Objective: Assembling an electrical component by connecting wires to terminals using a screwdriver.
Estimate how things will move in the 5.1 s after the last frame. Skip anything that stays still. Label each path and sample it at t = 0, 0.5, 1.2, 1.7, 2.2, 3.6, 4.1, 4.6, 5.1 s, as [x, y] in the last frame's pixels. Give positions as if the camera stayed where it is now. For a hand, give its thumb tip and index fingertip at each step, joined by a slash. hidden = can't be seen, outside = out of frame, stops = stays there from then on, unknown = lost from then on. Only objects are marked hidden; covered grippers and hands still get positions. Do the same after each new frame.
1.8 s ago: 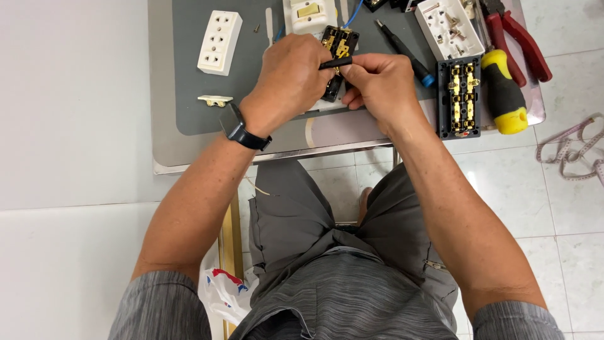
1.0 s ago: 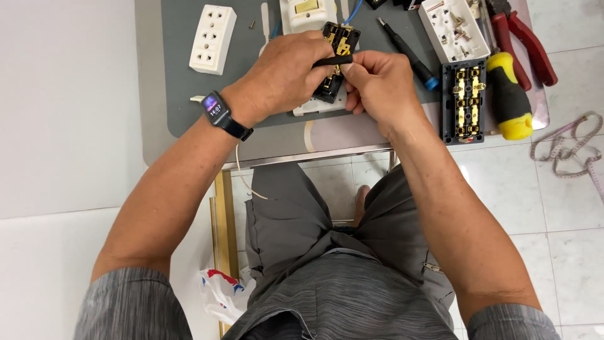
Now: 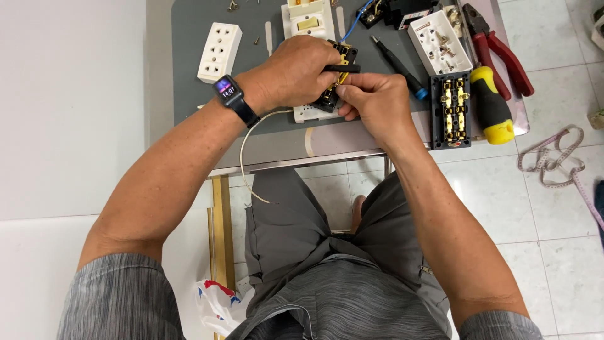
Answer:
small black screwdriver: [341, 68] [348, 64] [327, 73] [344, 95] [343, 90] [303, 47] [315, 55] [332, 55] hidden
black socket base with brass terminals: [339, 72] [342, 69] [335, 66] [339, 64] [338, 63] [327, 76] [329, 76] [338, 69] [336, 76]
left hand: [328, 74]/[325, 76] [330, 72]/[324, 78] [326, 90]/[330, 78] [331, 87]/[330, 89] [329, 88]/[333, 87] [313, 62]/[313, 53] [325, 68]/[323, 49] [338, 62]/[342, 42] [343, 60]/[336, 57]
right hand: [341, 90]/[337, 89] [342, 86]/[338, 88] [346, 87]/[343, 84] [354, 93]/[353, 72] [352, 93]/[352, 59] [341, 90]/[336, 87] stops

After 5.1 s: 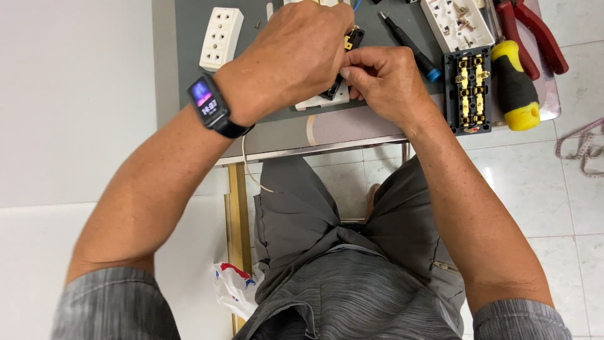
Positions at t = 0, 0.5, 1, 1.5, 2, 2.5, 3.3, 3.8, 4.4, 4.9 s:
small black screwdriver: hidden hidden hidden hidden hidden hidden [294, 8] [274, 31] [253, 55] [253, 55]
black socket base with brass terminals: [343, 57] [336, 67] [330, 82] [329, 85] [330, 85] [329, 87] [332, 61] [325, 48] [340, 48] [319, 40]
yellow wire: [346, 55] [346, 55] [346, 55] [346, 55] [346, 55] [346, 55] [346, 55] [346, 55] [350, 63] [317, 46]
left hand: [345, 37]/[337, 34] [348, 33]/[344, 21] [341, 55]/[345, 36] [343, 47]/[347, 32] [341, 55]/[344, 41] [351, 61]/[361, 34] [286, 0]/[268, 27] [248, 48]/[255, 44] [335, 72]/[334, 20] [309, 71]/[296, 18]
right hand: [347, 73]/[340, 69] [345, 72]/[340, 70] [344, 71]/[339, 69] [345, 74]/[338, 71] [343, 75]/[337, 72] [342, 74]/[337, 73] [347, 72]/[342, 54] unknown

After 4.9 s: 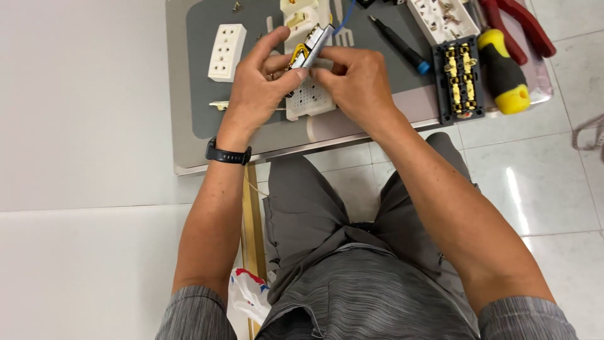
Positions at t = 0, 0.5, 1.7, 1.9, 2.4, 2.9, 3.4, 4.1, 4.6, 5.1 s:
black socket base with brass terminals: [310, 49] [305, 63] stops
yellow wire: [301, 53] [300, 63] [303, 73] stops
left hand: [299, 78]/[285, 31] [304, 99]/[289, 38] [300, 95]/[280, 47] [300, 94]/[281, 46] [302, 90]/[287, 43] [304, 90]/[281, 47] [308, 91]/[279, 47] [308, 91]/[274, 52] [307, 92]/[275, 54] [306, 94]/[278, 55]
right hand: [321, 75]/[317, 53] [319, 77]/[317, 79] [317, 81]/[321, 89] [318, 81]/[322, 90] [319, 81]/[324, 90] [317, 75]/[320, 80] [312, 53]/[321, 85] [315, 63]/[320, 77] [309, 75]/[305, 75] [309, 71]/[316, 86]

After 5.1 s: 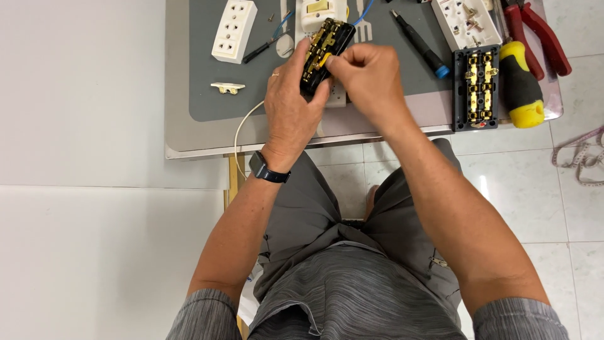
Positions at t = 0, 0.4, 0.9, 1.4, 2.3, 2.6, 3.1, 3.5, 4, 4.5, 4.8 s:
black socket base with brass terminals: [327, 55] [325, 50] [324, 42] [326, 38] [314, 27] [318, 30] [305, 26] [305, 24] [312, 19] [314, 20] [318, 21]
white mounting board with switch: [320, 14] [320, 14] [320, 14] [320, 14] [336, 40] [339, 31] [332, 32] [336, 33] [339, 31] [348, 18] [360, 9]
yellow wire: [325, 59] [330, 63] [316, 53] [319, 49] [321, 50] [318, 50] [306, 49] [346, 33] [342, 46] [349, 40] [351, 47]
left hand: [326, 85]/[304, 41] [322, 74]/[306, 25] [323, 65]/[321, 17] [330, 67]/[306, 9] [319, 51]/[292, 10] [333, 68]/[293, 7] [324, 67]/[287, 13] [310, 54]/[307, 48] [314, 49]/[313, 42] [317, 49]/[306, 19] [313, 48]/[298, 12]
right hand: [333, 62]/[339, 78] [339, 71]/[334, 66] [333, 76]/[335, 83] [335, 64]/[326, 53] [360, 65]/[357, 55] [361, 74]/[353, 74] [362, 70]/[357, 57] [338, 54]/[334, 49] [351, 47]/[330, 44] [350, 35]/[337, 30] [374, 26]/[369, 49]

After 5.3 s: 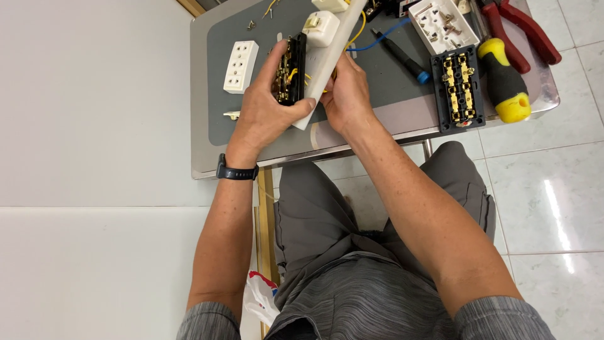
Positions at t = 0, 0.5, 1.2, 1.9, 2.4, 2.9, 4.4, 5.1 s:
black socket base with brass terminals: [292, 69] [303, 76] [299, 72] [303, 75] [321, 87] [324, 90] [323, 92] [333, 88]
white mounting board with switch: [327, 45] [325, 41] [314, 43] [312, 44] [319, 66] [321, 70] [316, 57] [323, 51]
yellow wire: [319, 88] [338, 77] [335, 75] [310, 97] [336, 94] [339, 95] hidden hidden
left hand: [308, 107]/[284, 43] [323, 106]/[299, 49] [332, 88]/[283, 49] [320, 98]/[278, 46] [315, 96]/[299, 61] [323, 101]/[302, 65] [331, 108]/[278, 63] [323, 103]/[282, 61]
right hand: [337, 48]/[318, 50] [342, 49]/[321, 47] [338, 51]/[321, 44] [322, 93]/[317, 78] [337, 87]/[330, 59] [343, 86]/[337, 57] [335, 97]/[333, 55] [345, 85]/[344, 59]

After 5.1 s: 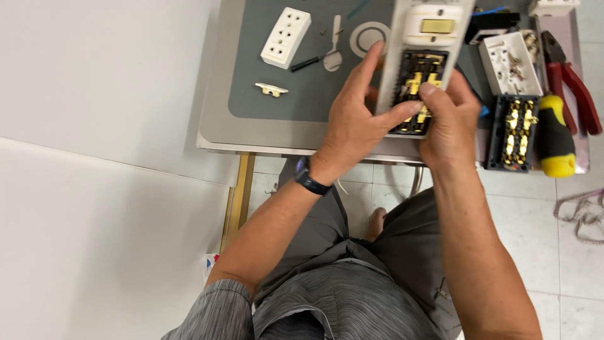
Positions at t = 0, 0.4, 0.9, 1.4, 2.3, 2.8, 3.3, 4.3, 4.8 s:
black socket base with brass terminals: [419, 93] [425, 93] [420, 96] [420, 99] [423, 95] [424, 95] [427, 91] [401, 50] [410, 70]
white mounting board with switch: [428, 49] [439, 48] [434, 48] [432, 51] [433, 46] [434, 45] [438, 39] [408, 24] [415, 38]
left hand: [410, 107]/[377, 43] [318, 34]/[310, 36] [316, 29]/[311, 26] [405, 74]/[407, 73] [412, 64]/[419, 61] [417, 56]/[405, 66] [413, 59]/[409, 61] [476, 98]/[487, 92] [511, 98]/[502, 101]
right hand: [430, 93]/[432, 64] [430, 98]/[441, 60] [426, 101]/[436, 65] [426, 102]/[436, 67] [429, 99]/[438, 66] [430, 97]/[438, 65] [435, 91]/[441, 63] [415, 76]/[413, 72] [420, 75]/[424, 64]

